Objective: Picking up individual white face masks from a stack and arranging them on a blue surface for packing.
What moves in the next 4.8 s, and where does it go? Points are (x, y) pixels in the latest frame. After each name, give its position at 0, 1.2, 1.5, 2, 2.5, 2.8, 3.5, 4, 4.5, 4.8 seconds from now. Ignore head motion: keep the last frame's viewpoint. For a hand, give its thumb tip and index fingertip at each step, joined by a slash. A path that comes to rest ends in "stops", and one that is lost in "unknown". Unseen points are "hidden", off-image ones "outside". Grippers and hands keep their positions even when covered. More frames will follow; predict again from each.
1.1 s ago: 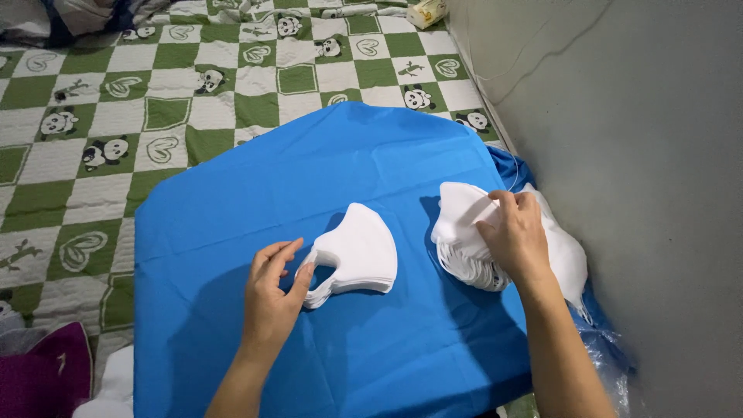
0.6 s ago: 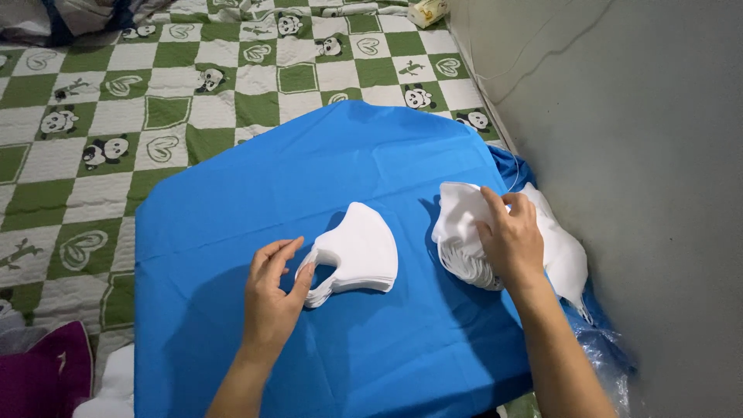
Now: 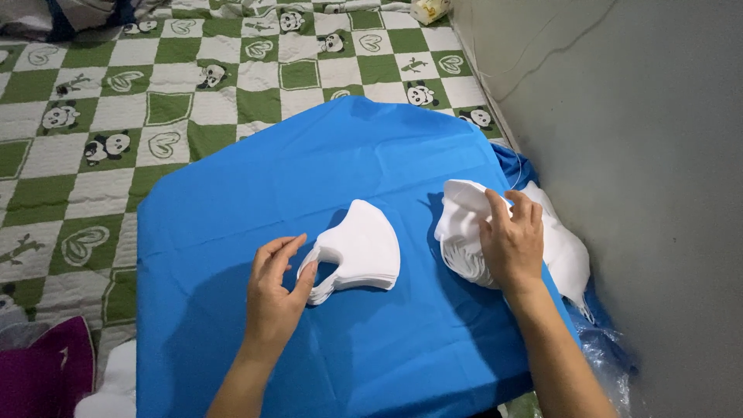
white face mask: (469, 209) (357, 247) (357, 247) (364, 245) (364, 245) (364, 245) (364, 245) (364, 245) hidden hidden
white face mask: hidden (480, 219) (480, 219) (480, 219) (474, 211) (471, 210) (474, 210) (362, 256) (362, 244) (360, 243)
left hand: (311, 265)/(305, 235) (310, 261)/(307, 240) (321, 266)/(310, 239) (320, 266)/(307, 239) (312, 263)/(301, 235) (311, 263)/(303, 235) (311, 265)/(305, 236) (338, 291)/(321, 241) (311, 265)/(307, 238) (313, 269)/(309, 242)
right hand: (489, 218)/(489, 193) (392, 244)/(387, 217) (388, 245)/(380, 227) (406, 240)/(401, 215) (476, 228)/(492, 196) (477, 227)/(492, 203) (483, 227)/(493, 207) (404, 254)/(384, 233) (391, 247)/(387, 215) (388, 249)/(382, 226)

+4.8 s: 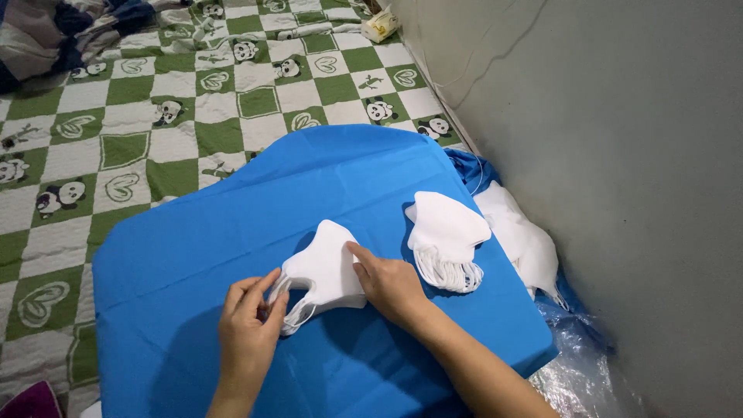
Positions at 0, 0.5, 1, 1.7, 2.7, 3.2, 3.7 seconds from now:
white face mask: (447, 225) (447, 225) (447, 225) (441, 221) (331, 277) (328, 262) (330, 267)
left hand: (283, 297)/(276, 269) (289, 301)/(274, 269) (283, 295)/(272, 270) (278, 294)/(268, 268) (303, 309)/(291, 273) (273, 292)/(262, 265) (275, 283)/(259, 260)
right hand: (358, 266)/(349, 244) (354, 269)/(354, 242) (422, 235)/(426, 204) (449, 235)/(461, 213) (371, 270)/(360, 267) (361, 259)/(355, 229) (357, 262)/(363, 225)

